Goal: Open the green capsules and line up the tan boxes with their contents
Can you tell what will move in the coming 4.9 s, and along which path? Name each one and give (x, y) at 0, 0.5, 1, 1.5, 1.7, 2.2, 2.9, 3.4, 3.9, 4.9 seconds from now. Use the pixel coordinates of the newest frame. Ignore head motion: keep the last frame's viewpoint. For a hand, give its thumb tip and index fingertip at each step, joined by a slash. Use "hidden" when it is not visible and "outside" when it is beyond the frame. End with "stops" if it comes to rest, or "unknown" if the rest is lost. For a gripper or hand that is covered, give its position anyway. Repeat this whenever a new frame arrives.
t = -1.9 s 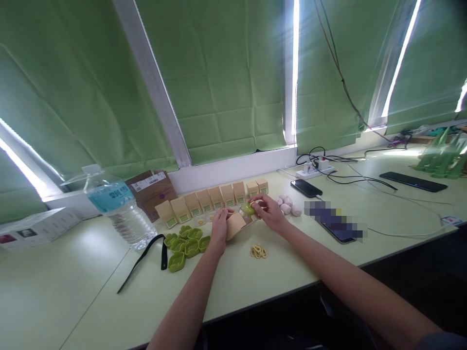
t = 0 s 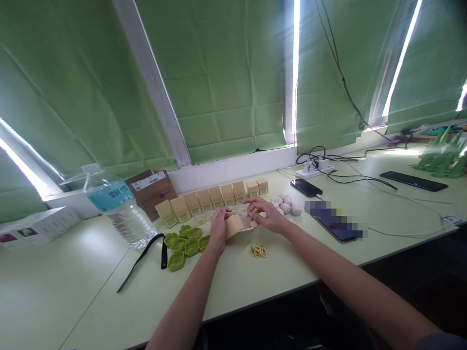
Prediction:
tan cardboard box: (233, 226) (235, 224) (226, 213) (227, 211) (229, 212) (238, 217) (249, 187) (246, 191) (238, 192) (239, 190)
clear plastic cover with yellow sticker: (250, 223) (253, 209) (250, 219) (246, 233) (245, 232) (247, 237) stops
left hand: (227, 209)/(231, 213) (227, 209)/(231, 213) (213, 204)/(222, 204) (217, 203)/(225, 206) (219, 203)/(226, 208) (228, 205)/(236, 208) (227, 207)/(232, 211) (229, 207)/(235, 213) (231, 207)/(237, 214) (233, 209)/(238, 215)
right hand: (249, 214)/(248, 218) (258, 199)/(255, 206) (246, 216)/(251, 217) (241, 243)/(246, 237) (241, 239)/(247, 236) (243, 213)/(242, 207) (251, 182)/(252, 182) (249, 189)/(253, 188) (243, 192)/(246, 191) (256, 186)/(250, 185)

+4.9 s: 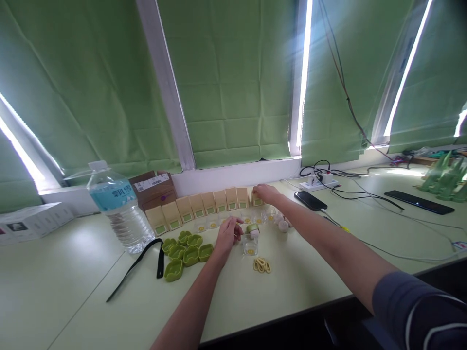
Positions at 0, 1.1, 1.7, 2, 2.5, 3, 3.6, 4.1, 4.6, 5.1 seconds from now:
clear plastic cover with yellow sticker: (250, 249) (248, 241) (191, 210) (188, 226) (191, 227) (195, 228) stops
left hand: (238, 217)/(242, 223) (259, 247)/(255, 238) (196, 207)/(192, 209) (191, 221)/(189, 221) (193, 224)/(193, 226) (231, 220)/(232, 216) (249, 235)/(246, 213) (248, 233)/(246, 224) (247, 233)/(245, 220) (245, 239)/(247, 224)
right hand: (260, 195)/(254, 193) (254, 230)/(252, 226) (253, 238)/(253, 229) (253, 239)/(253, 230) (253, 239)/(252, 230) (251, 240)/(248, 226) (250, 237)/(246, 215) (249, 237)/(245, 217) (250, 237)/(243, 218) (251, 233)/(242, 223)

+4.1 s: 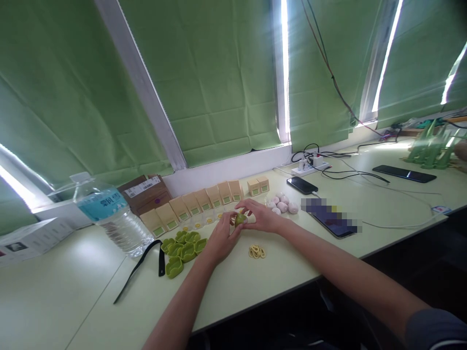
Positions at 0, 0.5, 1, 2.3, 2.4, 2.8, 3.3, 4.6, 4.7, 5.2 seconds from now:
right hand: (241, 228)/(236, 210) (243, 229)/(234, 211) (244, 225)/(235, 216) (245, 230)/(241, 221) (244, 229)/(239, 221) stops

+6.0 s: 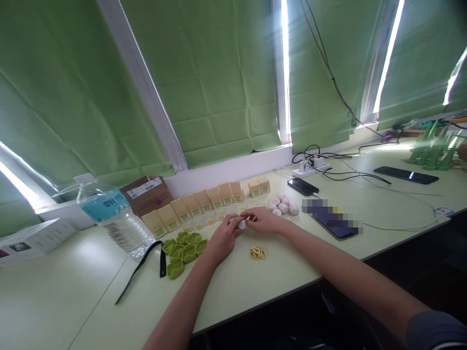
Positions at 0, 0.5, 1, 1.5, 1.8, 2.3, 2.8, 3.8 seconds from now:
right hand: (247, 222)/(240, 220) (245, 222)/(244, 222) (247, 223)/(246, 224) (251, 228)/(252, 227) (254, 229)/(253, 229) (252, 227)/(252, 227) (250, 227)/(250, 226) (249, 225)/(248, 227)

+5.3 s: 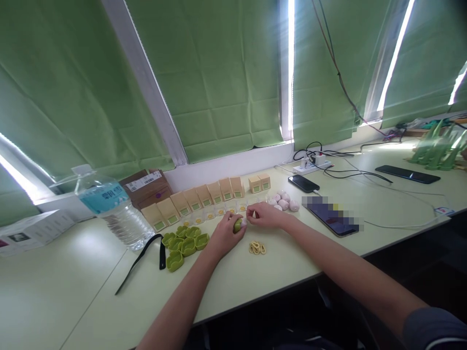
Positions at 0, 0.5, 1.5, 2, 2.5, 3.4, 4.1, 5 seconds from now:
left hand: (245, 228)/(245, 220) (244, 227)/(243, 218) (243, 226)/(242, 217) (243, 227)/(242, 217) (243, 227)/(243, 217) (242, 226)/(242, 216) (235, 219)/(242, 212) (236, 220)/(241, 213)
right hand: (251, 219)/(250, 221) (247, 215)/(248, 218) (251, 215)/(249, 220) (250, 217)/(249, 219) (251, 220)/(249, 219) (248, 223)/(243, 216) (247, 225)/(242, 220) (247, 229)/(247, 223)

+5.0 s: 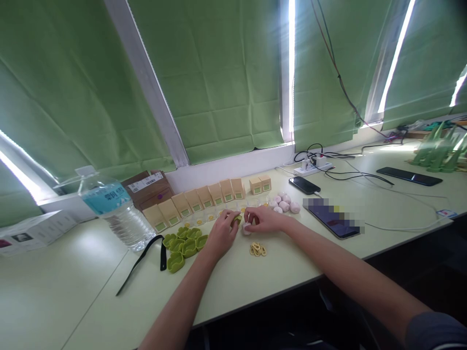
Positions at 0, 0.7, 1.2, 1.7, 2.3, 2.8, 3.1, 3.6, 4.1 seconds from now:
left hand: (237, 222)/(242, 214) (237, 222)/(242, 214) (237, 222)/(242, 215) (237, 221)/(242, 214) (243, 227)/(248, 210) (239, 224)/(241, 219) (239, 224)/(240, 222) (235, 221)/(236, 222) (237, 222)/(237, 216)
right hand: (247, 230)/(247, 224) (246, 233)/(249, 225) (245, 233)/(244, 224) (246, 230)/(248, 225) (248, 217)/(244, 216) (251, 216)/(245, 217) (250, 215)/(243, 212) (249, 225)/(237, 209) (249, 224)/(241, 211)

